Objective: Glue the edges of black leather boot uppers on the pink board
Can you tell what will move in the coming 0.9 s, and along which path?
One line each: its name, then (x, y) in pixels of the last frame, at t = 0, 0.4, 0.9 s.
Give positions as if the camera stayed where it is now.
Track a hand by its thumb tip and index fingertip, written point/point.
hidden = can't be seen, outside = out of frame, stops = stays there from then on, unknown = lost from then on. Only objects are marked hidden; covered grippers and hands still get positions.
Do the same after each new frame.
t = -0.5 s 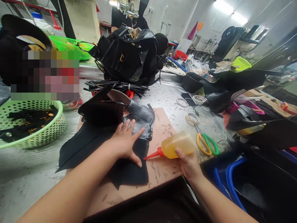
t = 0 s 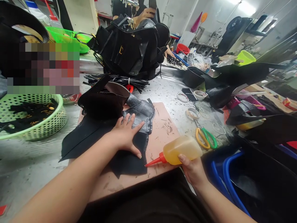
glue squeeze bottle with red nozzle: (180, 151) (192, 154) (189, 132)
right hand: (178, 154)/(178, 147) (198, 152)/(191, 142) (180, 121)/(186, 121)

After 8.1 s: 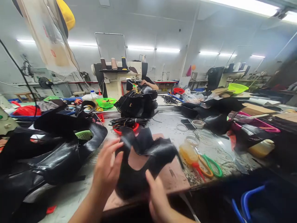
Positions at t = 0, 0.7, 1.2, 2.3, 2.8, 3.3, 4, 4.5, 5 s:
glue squeeze bottle with red nozzle: (189, 155) (189, 155) (189, 155) (189, 155) (193, 146) (172, 128) (171, 129) (171, 131) (170, 134)
black leather boot upper: (142, 160) (135, 152) (127, 157) (124, 154) (121, 156) (122, 152) stops
left hand: (122, 151)/(124, 144) (156, 186)/(164, 174) (147, 148)/(144, 141) (153, 162)/(153, 142) (154, 158)/(152, 141) (151, 149)/(151, 141) unknown
right hand: (148, 166)/(145, 163) (157, 149)/(153, 147) (151, 188)/(144, 176) (153, 184)/(147, 178) (188, 141)/(189, 144) (169, 128)/(172, 128) (168, 128)/(170, 129) (168, 130)/(170, 131) (168, 133)/(170, 134)

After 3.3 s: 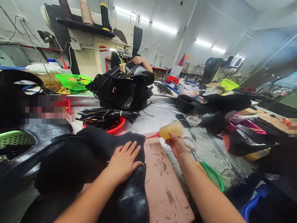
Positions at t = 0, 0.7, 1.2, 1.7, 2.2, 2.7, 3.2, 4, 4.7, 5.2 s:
glue squeeze bottle with red nozzle: (170, 131) (167, 131) (168, 134) (167, 139) (170, 146) (172, 152) (173, 162) (182, 180) (183, 178) (196, 151)
right hand: (169, 132)/(170, 131) (166, 131)/(167, 130) (165, 135)/(167, 134) (166, 139)/(167, 138) (168, 148)/(169, 143) (170, 155)/(171, 150) (171, 167)/(173, 158) (181, 186)/(180, 172) (180, 186)/(179, 169) (191, 158)/(194, 142)

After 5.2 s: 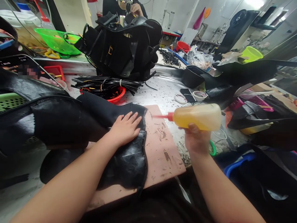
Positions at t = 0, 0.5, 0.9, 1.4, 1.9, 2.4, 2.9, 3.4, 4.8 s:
glue squeeze bottle with red nozzle: (196, 117) (194, 135) (195, 138) stops
black leather boot upper: (90, 130) (90, 141) (92, 142) (91, 140) (90, 140) (90, 140) (96, 139) (95, 138) (97, 156)
left hand: (139, 129)/(140, 118) (136, 170)/(138, 170) (132, 189)/(137, 176) (132, 189)/(138, 177) (133, 189)/(138, 177) (133, 189)/(137, 177) (133, 186)/(138, 173) (140, 194)/(137, 172) (117, 116)/(118, 119)
right hand: (190, 123)/(195, 110) (191, 129)/(190, 134) (180, 167)/(171, 158) (157, 194)/(145, 185) (158, 194)/(147, 183) (217, 188)/(225, 178) (223, 158)/(220, 148) (213, 166)/(209, 164) outside/(85, 180)

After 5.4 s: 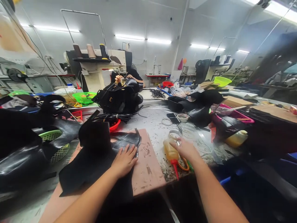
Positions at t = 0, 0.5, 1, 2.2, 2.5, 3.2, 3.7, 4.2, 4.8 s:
glue squeeze bottle with red nozzle: (171, 151) (177, 141) (162, 132) (160, 135) (159, 136) (160, 146) (161, 152) (160, 161) (162, 175)
black leather boot upper: (98, 160) (102, 159) (103, 156) stops
left hand: (135, 157)/(136, 148) (135, 153)/(137, 146) (130, 153)/(137, 148) (132, 151)/(137, 148) (133, 151)/(136, 148) (133, 151)/(136, 149) stops
right hand: (170, 142)/(173, 140) (179, 134)/(174, 138) (160, 133)/(164, 130) (156, 135)/(160, 134) (155, 136)/(158, 134) (156, 145)/(160, 140) (156, 152)/(161, 146) (154, 162)/(160, 155) (155, 177)/(163, 166)

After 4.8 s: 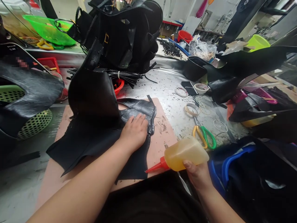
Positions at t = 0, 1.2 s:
glue squeeze bottle with red nozzle: (184, 155) (189, 94)
right hand: (181, 160)/(185, 144) (183, 101)/(188, 86)

